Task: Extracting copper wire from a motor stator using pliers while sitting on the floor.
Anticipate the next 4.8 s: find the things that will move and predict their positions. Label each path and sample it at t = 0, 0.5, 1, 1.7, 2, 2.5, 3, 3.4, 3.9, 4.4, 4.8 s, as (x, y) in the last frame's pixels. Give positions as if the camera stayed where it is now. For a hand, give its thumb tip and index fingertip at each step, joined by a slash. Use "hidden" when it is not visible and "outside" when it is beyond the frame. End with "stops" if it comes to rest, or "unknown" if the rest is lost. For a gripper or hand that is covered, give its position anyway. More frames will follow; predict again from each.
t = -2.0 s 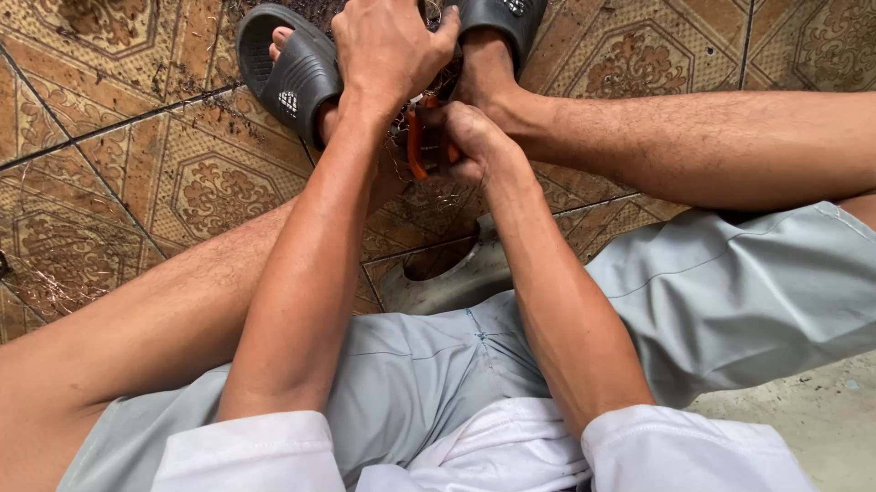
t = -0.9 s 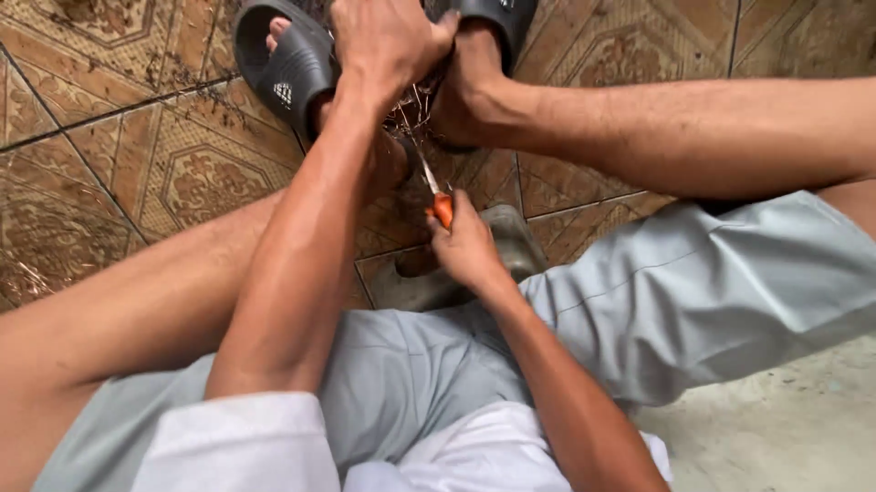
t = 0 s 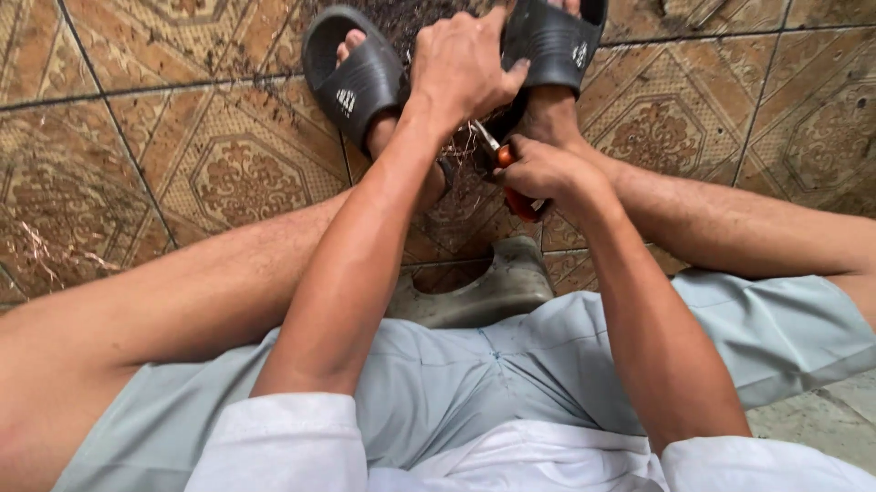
orange-handled long-nose pliers: (504, 157) (503, 151) (492, 138) (472, 150) (494, 140) (494, 187) (476, 138) (468, 130) (480, 145) (479, 149) (482, 141)
dark motor stator with copper windings: (472, 107) (477, 97) (475, 96) (473, 101) (484, 80) (492, 148) (481, 99) (469, 88) (470, 81) stops
left hand: (517, 58)/(498, 17) (515, 51)/(489, 36) (516, 55)/(488, 49) (519, 47)/(468, 74) (526, 52)/(480, 66) (529, 97)/(486, 99) (522, 38)/(477, 56) (508, 40)/(467, 55) (505, 33)/(471, 49) (505, 23)/(476, 47) (507, 26)/(479, 46)
right hand: (507, 178)/(506, 173) (504, 168)/(505, 163) (511, 130)/(522, 123) (468, 175)/(474, 173) (485, 161)/(479, 178) (535, 86)/(528, 81) (478, 133)/(489, 125) (496, 79)/(507, 45) (488, 85)/(510, 41) (476, 138)/(494, 115) (481, 134)/(494, 111)

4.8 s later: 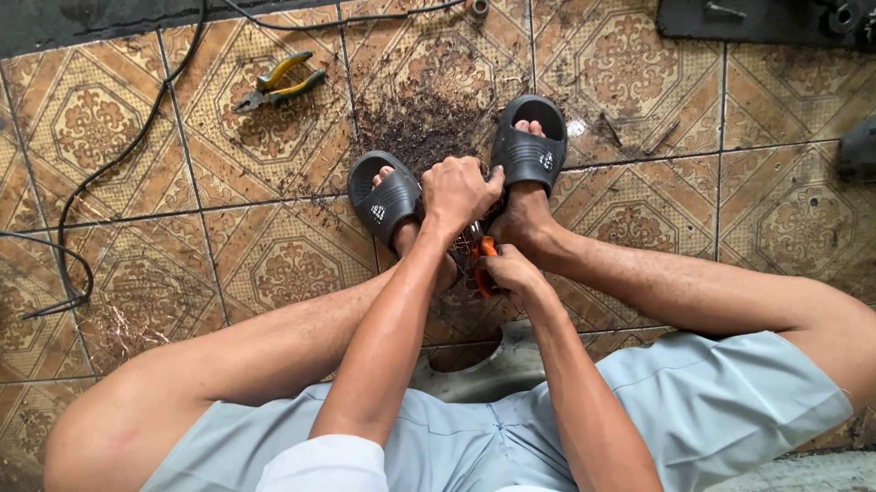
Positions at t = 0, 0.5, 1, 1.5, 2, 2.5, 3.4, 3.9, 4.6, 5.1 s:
orange-handled long-nose pliers: (485, 250) (481, 254) (481, 251) (482, 255) (483, 250) (494, 261) (487, 253) (499, 289) (545, 274) (575, 272)
left hand: (496, 173)/(478, 183) (498, 173)/(479, 183) (494, 167)/(477, 177) (492, 170)/(477, 180) (499, 176)/(474, 188) (495, 174)/(474, 188) (498, 178)/(474, 190) (496, 170)/(473, 180) (487, 160)/(470, 180) (431, 167)/(408, 185)
right hand: (483, 244)/(494, 227) (490, 216)/(507, 187) (480, 242)/(493, 226) (486, 224)/(506, 186) (487, 242)/(494, 232) (489, 276)/(495, 276) (507, 180)/(498, 185) (506, 177)/(496, 193) (505, 200)/(509, 203) (556, 294)/(561, 303)

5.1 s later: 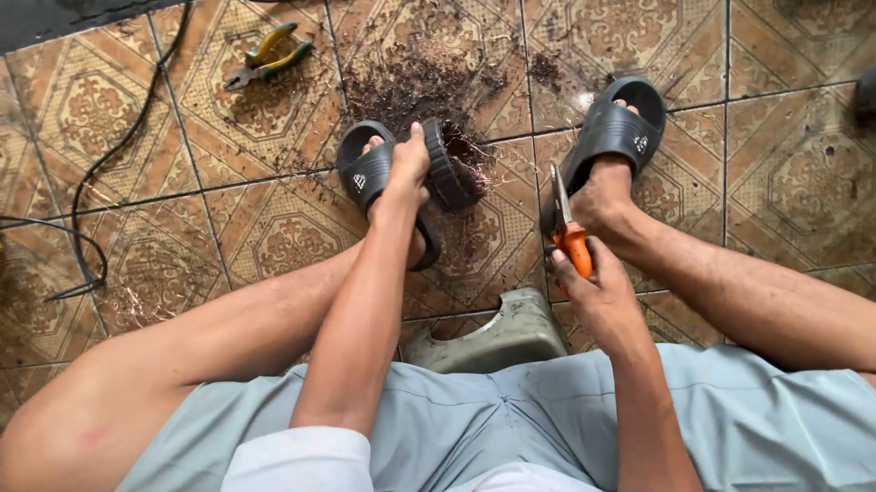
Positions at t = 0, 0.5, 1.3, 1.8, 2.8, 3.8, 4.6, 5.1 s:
orange-handled long-nose pliers: (571, 234) (538, 236) (474, 228) (467, 214) (469, 224) (467, 213) (490, 216) (482, 217)
dark motor stator with copper windings: (453, 164) (476, 156) (470, 157) (475, 160) (467, 152) (483, 156) (489, 151) (492, 148)
left hand: (419, 126)/(400, 149) (442, 136)/(409, 130) (430, 125)/(437, 161) (436, 129)/(440, 163) (457, 124)/(442, 146) (496, 126)/(456, 147) (475, 136)/(455, 154) (474, 128)/(453, 149)
right hand: (549, 258)/(557, 268) (525, 260)/(541, 266) (472, 226)/(473, 235) (470, 207)/(469, 215) (477, 242)/(480, 238) (467, 237)/(473, 234) (501, 245)/(505, 237) (468, 236)/(490, 234)

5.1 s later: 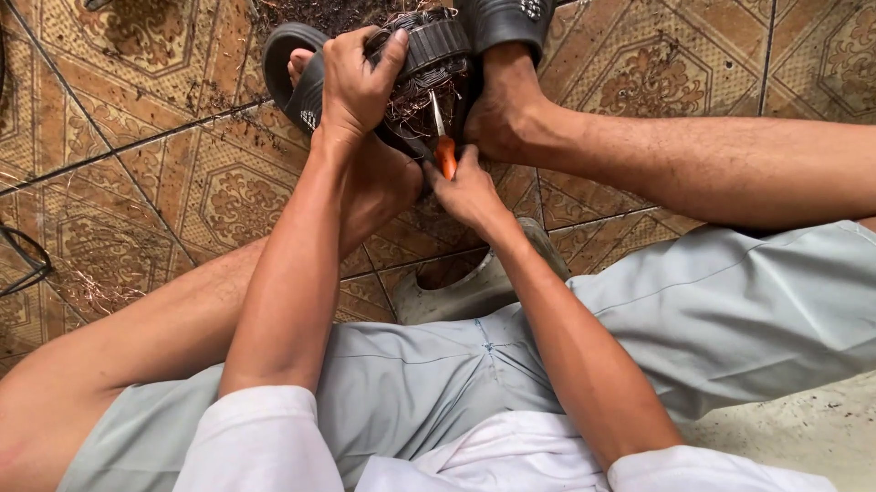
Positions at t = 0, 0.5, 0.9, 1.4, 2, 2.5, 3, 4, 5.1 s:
orange-handled long-nose pliers: (443, 146) (453, 148) (459, 153) (447, 165) (451, 161) (459, 146) (461, 142) (430, 124) (440, 165)
dark motor stator with copper windings: (431, 57) (424, 48) (417, 48) (411, 45) (434, 50) (410, 53) (412, 45) (404, 53) (395, 63)
left hand: (402, 34)/(389, 68) (397, 20)/(384, 61) (395, 19)/(386, 56) outside/(399, 47) (443, 9)/(427, 51) (423, 18)/(404, 59) outside/(398, 41) (424, 18)/(394, 51) (357, 26)/(366, 85)
right hand: (431, 170)/(457, 164) (451, 173)/(453, 174) (452, 179)/(451, 178) (444, 191)/(450, 190) (452, 189)/(464, 187) (453, 173)/(469, 174) (458, 169)/(470, 170) (426, 154)/(445, 150) (445, 198)/(461, 183)

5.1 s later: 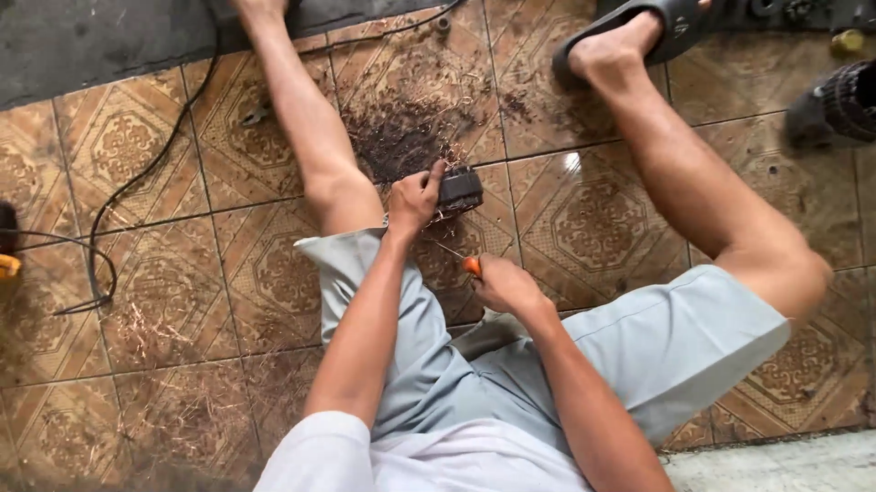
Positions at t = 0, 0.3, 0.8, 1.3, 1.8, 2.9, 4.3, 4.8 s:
orange-handled long-nose pliers: (469, 264) (473, 258) (470, 254) (466, 245) (459, 257) (479, 257) (464, 242) (457, 248)
left hand: (438, 168)/(432, 202) (434, 169)/(435, 200) (414, 171)/(422, 194) (451, 167)/(437, 191) (437, 167)/(430, 187) (449, 179)/(423, 182) (442, 162)/(435, 176) (458, 175)/(443, 184)
right hand: (471, 288)/(483, 280) (472, 276)/(487, 272) (469, 272)/(485, 269) (464, 263)/(477, 259) (460, 274)/(472, 268) (483, 280)/(481, 269) (471, 243)/(466, 248) (452, 265)/(460, 262)

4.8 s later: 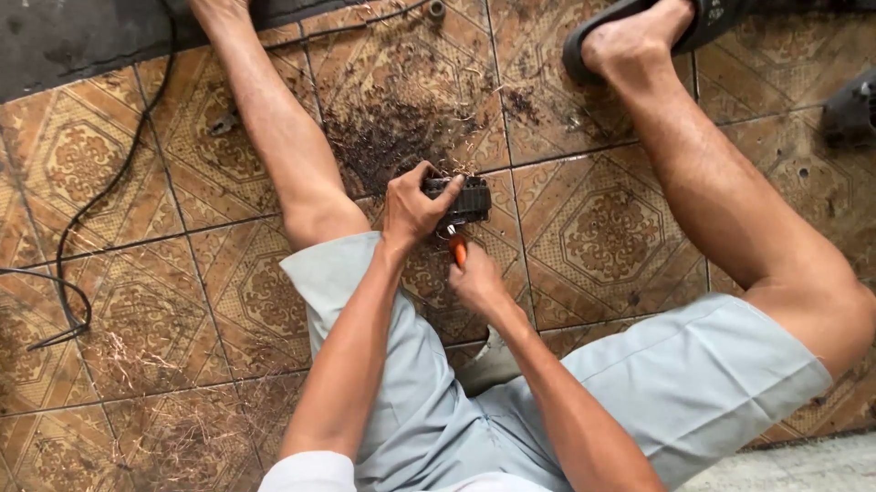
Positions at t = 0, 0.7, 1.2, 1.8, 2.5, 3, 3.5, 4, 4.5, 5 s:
orange-handled long-nose pliers: (457, 247) (475, 248) (472, 266) (467, 256) (458, 249) (486, 256) (481, 261) (480, 256) stops
dark motor stator with copper windings: (463, 200) (457, 187) (456, 183) (457, 188) (466, 188) (467, 180) (469, 180) (468, 184) (469, 186) (471, 191)
left hand: (459, 179)/(441, 185) (443, 150)/(434, 170) (442, 155)/(432, 173) (444, 157)/(434, 174) (460, 155)/(444, 177) (468, 149)/(437, 138) (465, 165)/(446, 192) (469, 173)/(446, 195) stops
right hand: (452, 268)/(460, 262) (467, 245)/(472, 239) (470, 276)/(474, 272) (461, 265)/(467, 266) (467, 278)/(475, 262) (481, 272)/(490, 276) (476, 263)/(480, 261) (479, 264)/(487, 258) (479, 244)/(480, 252) (475, 256)/(471, 264)

